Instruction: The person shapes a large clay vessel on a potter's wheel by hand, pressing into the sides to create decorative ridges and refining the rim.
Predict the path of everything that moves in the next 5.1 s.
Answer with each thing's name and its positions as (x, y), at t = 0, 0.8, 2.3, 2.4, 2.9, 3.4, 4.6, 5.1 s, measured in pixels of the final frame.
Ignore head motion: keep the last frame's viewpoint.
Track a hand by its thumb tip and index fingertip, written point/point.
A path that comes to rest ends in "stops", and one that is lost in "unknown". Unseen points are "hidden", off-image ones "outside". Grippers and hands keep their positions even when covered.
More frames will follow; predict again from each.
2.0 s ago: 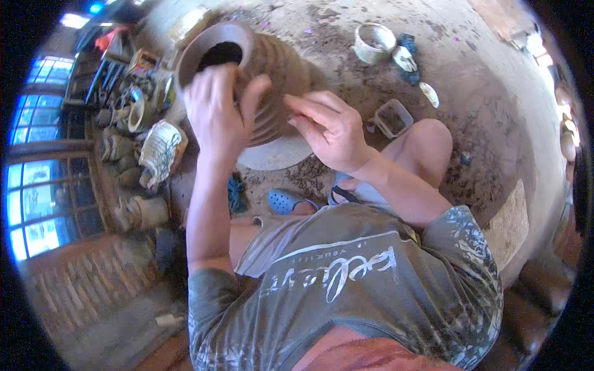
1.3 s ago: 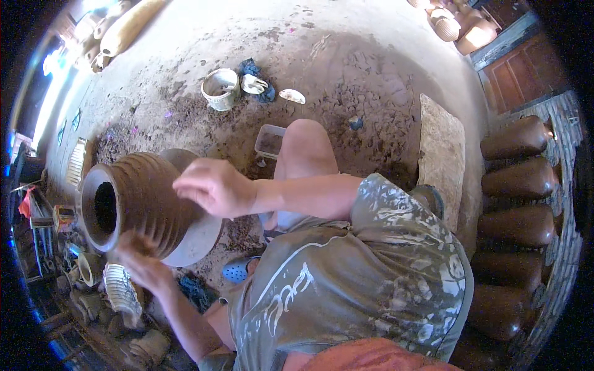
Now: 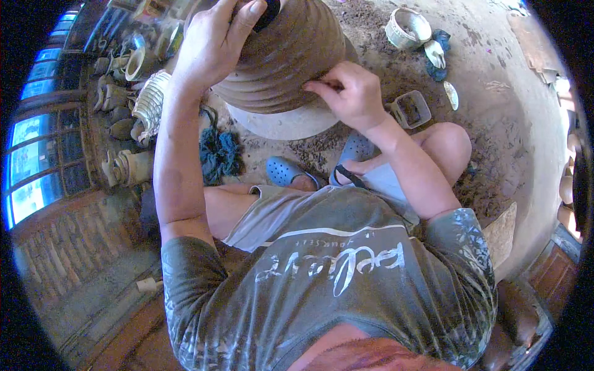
large ridged clay vessel: (277, 51) (284, 53) (262, 47) (262, 47) (266, 43) (266, 50) (282, 47) (276, 43)
left hand: outside outside (340, 127)/(337, 123) (341, 128)/(338, 123) outside outside outside outside
right hand: (311, 87)/(328, 84) (316, 100)/(324, 67) (342, 137)/(338, 119) (345, 134)/(340, 120) (323, 61)/(323, 54) (300, 69)/(314, 63) (303, 96)/(310, 50) (323, 72)/(320, 44)

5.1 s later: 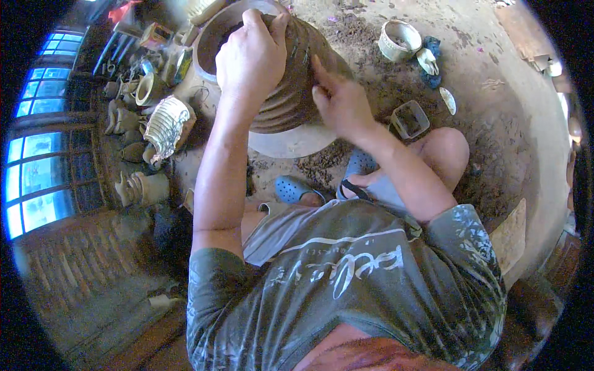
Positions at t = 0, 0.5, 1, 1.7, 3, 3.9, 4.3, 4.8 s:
large ridged clay vessel: (274, 67) (261, 63) (261, 63) (260, 72) (266, 70) (270, 67) (276, 61) (264, 61)
small lump of brown clay: hidden (297, 117) (309, 144) hidden hidden (265, 20) (262, 22) (297, 127)
left hand: (285, 18)/(256, 24) (326, 131)/(293, 120) (318, 146)/(317, 140) (270, 17)/(255, 19) (259, 38)/(253, 34) (274, 19)/(251, 26) (275, 22)/(251, 24) (295, 112)/(299, 130)
right hand: (319, 90)/(314, 64) (312, 133)/(300, 101) (323, 155)/(316, 135) (306, 78)/(307, 64) (321, 34)/(327, 32) (313, 75)/(309, 44) (287, 139)/(279, 104) (305, 131)/(297, 110)

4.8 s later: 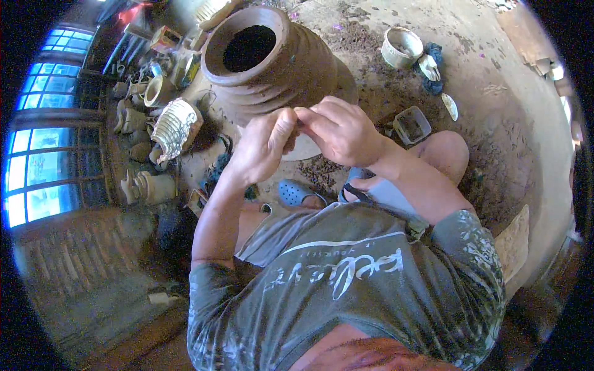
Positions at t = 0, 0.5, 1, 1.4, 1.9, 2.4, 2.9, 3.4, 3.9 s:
large ridged clay vessel: (267, 65) (269, 71) (269, 74) (264, 75) (274, 71) (276, 73) (281, 69) (272, 69) (267, 72)
round potter's wheel: (299, 139) (285, 144) (285, 141) (287, 135) (294, 133) (290, 139) (311, 121) (303, 137) (288, 143)
small lump of brown clay: (297, 127) (221, 52) hidden hidden hidden hidden hidden hidden hidden
left hand: (295, 113)/(300, 131) (227, 46)/(224, 47) (272, 34)/(263, 34) (266, 48)/(262, 43) (270, 38)/(259, 41) (268, 37)/(269, 23) (274, 14)/(270, 33) (268, 33)/(260, 34) (203, 26)/(199, 32)
right hand: (305, 131)/(297, 111) (305, 85)/(303, 73) (274, 80)/(292, 73) (273, 82)/(295, 67) (318, 40)/(311, 28) (294, 104)/(302, 49) (276, 146)/(259, 107) (315, 68)/(321, 64) (280, 95)/(276, 89)

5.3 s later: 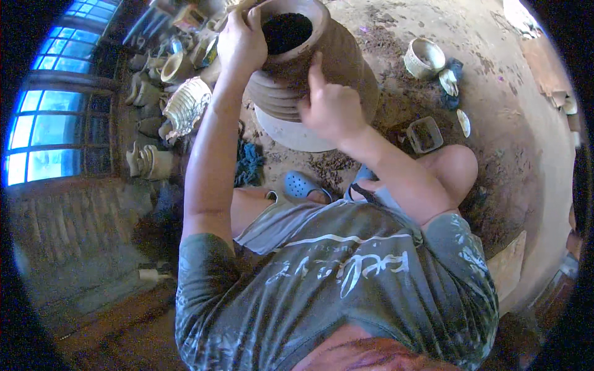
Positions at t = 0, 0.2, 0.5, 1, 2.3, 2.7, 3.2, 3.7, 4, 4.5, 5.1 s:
large ridged clay vessel: (302, 60) (310, 51) (325, 54) (291, 58) hidden hidden hidden hidden hidden hidden (299, 55)
round potter's wheel: (304, 132) (321, 118) (382, 110) (344, 115) hidden hidden hidden hidden hidden hidden (320, 118)
small lump of brown clay: (247, 6) outside hidden hidden hidden hidden hidden hidden hidden hidden (344, 71)
left hand: (256, 9)/(238, 14) (268, 4)/(255, 5) (318, 98)/(313, 107) (249, 27)/(234, 13) unknown
right hand: (310, 97)/(320, 56) (293, 106)/(291, 73) (332, 133)/(328, 102) (489, 181)/(488, 184) (493, 211)/(493, 215) (493, 211)/(493, 215) (503, 234)/(503, 238) (496, 237)/(497, 240) (493, 236)/(499, 239) (495, 219)/(499, 224) (503, 159)/(499, 162)

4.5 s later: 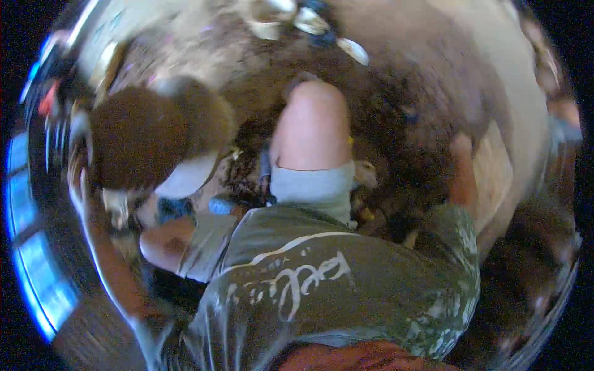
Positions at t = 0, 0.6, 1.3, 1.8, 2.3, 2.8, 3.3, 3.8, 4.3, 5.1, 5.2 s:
large ridged clay vessel: hidden (123, 141) (123, 141) (123, 141) (123, 141) (143, 120) (134, 138) (137, 130) (135, 131) (139, 123) (140, 122)
round potter's wheel: hidden (190, 155) (190, 155) (190, 155) (190, 155) (200, 154) (202, 159) (195, 167) (195, 166) (199, 158) (201, 157)
small lump of brown clay: hidden (126, 159) (204, 198) (189, 205) (156, 182) (73, 130) (81, 119) (75, 127) (77, 141) stops
right hand: (448, 129)/(457, 131) (399, 72)/(400, 76) (212, 203)/(201, 195) (193, 207)/(190, 196) (181, 176)/(175, 166) (94, 180)/(92, 175) (99, 177)/(98, 173) (112, 131)/(102, 133) (140, 140)/(103, 119) (100, 168)/(95, 159) (92, 155)/(93, 147)

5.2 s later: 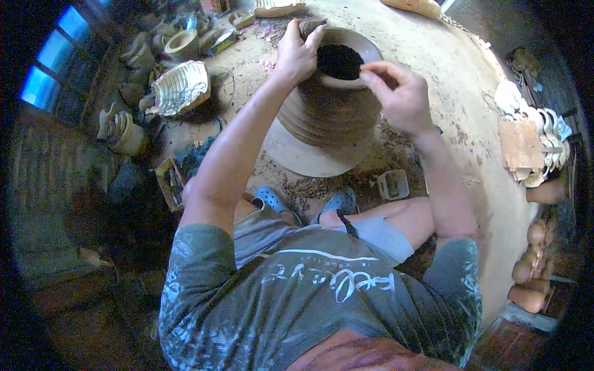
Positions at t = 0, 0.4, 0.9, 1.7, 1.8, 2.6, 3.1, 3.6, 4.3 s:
round potter's wheel: (320, 156) (319, 154) (321, 156) (320, 155) (319, 156) (320, 158) (319, 155) (320, 156) (314, 142)
small lump of brown clay: (312, 27) (280, 62) (288, 52) (294, 40) (293, 40) (289, 47) (282, 90) (280, 110) (328, 158)
left hand: (324, 28)/(310, 24) (290, 52)/(278, 52) (296, 48)/(279, 44) (301, 40)/(294, 35) (300, 41)/(294, 36) (294, 47)/(285, 43) (290, 83)/(280, 81) (281, 104)/(285, 99) (326, 137)/(334, 151)
right hand: (364, 75)/(364, 70) (321, 55)/(324, 60) (304, 47)/(313, 50) (306, 35)/(320, 39) (304, 39)/(314, 42) (387, 86)/(384, 70) (370, 117)/(363, 75) (301, 89)/(312, 57) (339, 168)/(340, 149)

